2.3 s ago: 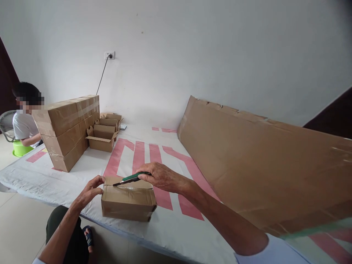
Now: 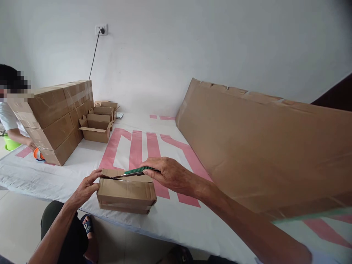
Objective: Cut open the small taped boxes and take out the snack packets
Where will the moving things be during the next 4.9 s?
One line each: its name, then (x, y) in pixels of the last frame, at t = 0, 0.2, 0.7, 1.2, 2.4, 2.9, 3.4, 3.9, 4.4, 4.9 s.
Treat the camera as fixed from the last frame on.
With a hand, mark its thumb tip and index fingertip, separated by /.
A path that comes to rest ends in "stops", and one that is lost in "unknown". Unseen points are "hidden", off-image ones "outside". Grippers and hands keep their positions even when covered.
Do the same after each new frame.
green-handled knife: (136, 172) (141, 170) (138, 170) (135, 173) (183, 169) (177, 190) (198, 206) stops
left hand: (100, 187)/(109, 177) (101, 187)/(109, 176) (100, 188)/(110, 175) (100, 189)/(111, 177) (103, 182)/(108, 168) (103, 177)/(108, 167) (105, 197)/(108, 166) (108, 197)/(107, 162) (113, 183)/(111, 166) (92, 176)/(94, 169)
right hand: (145, 169)/(145, 177) (149, 168)/(149, 176) (147, 168)/(148, 177) (144, 171)/(145, 178) (189, 168)/(183, 171) (179, 198)/(174, 189) (147, 201)/(151, 172) (142, 196)/(146, 174) (139, 183)/(141, 168) (158, 181)/(154, 174)

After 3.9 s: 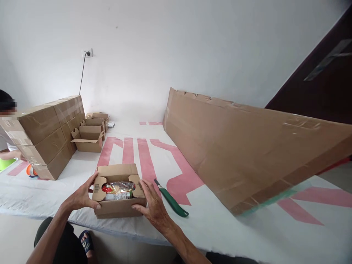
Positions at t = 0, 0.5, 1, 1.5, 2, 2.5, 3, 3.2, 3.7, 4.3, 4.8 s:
small taped cardboard box: (119, 193) (117, 193) (117, 194) (116, 195) (115, 193) (124, 203) stops
red and clear rice cracker packet: (118, 191) (118, 191) (118, 191) (113, 193) (107, 180) (110, 173) (110, 156) (110, 146) (111, 133) (115, 136) (115, 134)
left hand: (101, 206)/(100, 172) (107, 192)/(104, 175) (85, 187)/(88, 181) (98, 191)/(102, 190) (100, 176)/(103, 168) (101, 181)/(111, 167) (108, 170)/(104, 153) (105, 157)/(102, 143) (105, 144)/(104, 140) (109, 144)/(108, 142) (109, 145)/(108, 142)
right hand: (135, 203)/(137, 180) (130, 189)/(131, 174) (148, 186)/(144, 179) (133, 185)/(129, 189) (127, 163)/(123, 169) (129, 145)/(124, 140) (124, 160)/(123, 146) (124, 151)/(120, 141) (118, 136)/(120, 138) (121, 136)/(123, 139) (122, 135)/(123, 137)

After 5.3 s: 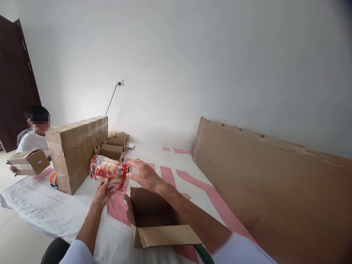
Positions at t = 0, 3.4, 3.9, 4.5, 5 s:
small taped cardboard box: (159, 219) (107, 164) (107, 159) (106, 160) (114, 162)
red and clear rice cracker packet: (109, 172) (132, 167) stops
left hand: (110, 177)/(108, 179) (117, 172)/(104, 165) (117, 170)/(105, 163) (116, 171)/(106, 165) (111, 188)/(112, 182)
right hand: (128, 175)/(125, 166) (163, 214)/(162, 203) (178, 232)/(175, 220) (195, 247)/(190, 234) (197, 260)/(193, 243)

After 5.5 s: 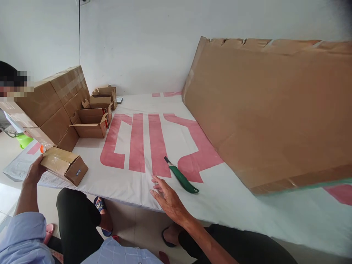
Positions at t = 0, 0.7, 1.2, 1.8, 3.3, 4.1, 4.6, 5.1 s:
small taped cardboard box: (64, 166) (119, 168) (119, 167) (119, 167) (126, 164) stops
left hand: (44, 152)/(47, 157) (100, 164)/(102, 162) (99, 163)/(100, 154) (98, 166)/(99, 154) (102, 167)/(104, 156) unknown
right hand: (152, 190)/(150, 177) (140, 183)/(140, 164) (141, 184)/(140, 166) (141, 183)/(141, 165) (141, 178)/(143, 158) unknown

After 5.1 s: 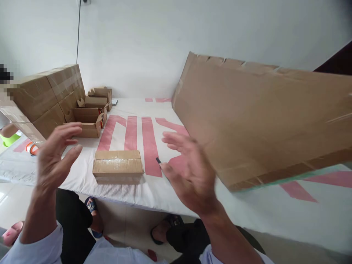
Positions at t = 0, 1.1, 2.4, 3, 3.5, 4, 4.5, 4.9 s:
green-handled knife: (159, 162) (145, 158) (112, 159) (110, 155) (125, 152) (142, 150) (191, 148) (185, 188)
left hand: (84, 154)/(76, 128) (98, 169)/(96, 163) (101, 167)/(101, 163) (98, 165)/(98, 159) (98, 165)/(97, 157) (97, 165)/(97, 154) (97, 164)/(98, 153) (98, 169)/(100, 152)
right hand: (173, 170)/(185, 130) (144, 164)/(143, 167) (120, 156)/(122, 163) (116, 155)/(115, 156) (127, 150)/(126, 151) (145, 147)/(142, 150) (189, 151)/(179, 146) (159, 169)/(154, 161)

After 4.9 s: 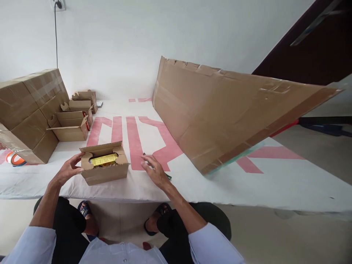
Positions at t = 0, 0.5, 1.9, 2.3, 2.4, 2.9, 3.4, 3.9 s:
small taped cardboard box: (105, 164) (103, 163) (104, 166) (106, 164) (105, 165) (105, 171) stops
yellow snack carton: (104, 160) (104, 160) (104, 160) (104, 164) (103, 164) (99, 149) (98, 141) (95, 130)
left hand: (85, 169)/(86, 153) (87, 177)/(87, 150) (91, 175)/(86, 155) (93, 170)/(92, 159) (93, 170)/(90, 158) (93, 162)/(91, 147) (85, 144)/(86, 135) (92, 137)/(88, 137)
right hand: (142, 162)/(138, 155) (116, 175)/(115, 168) (119, 169)/(120, 149) (117, 165)/(114, 159) (117, 164)/(115, 160) (115, 139)/(114, 137) (110, 119)/(110, 123) (102, 127)/(100, 127)

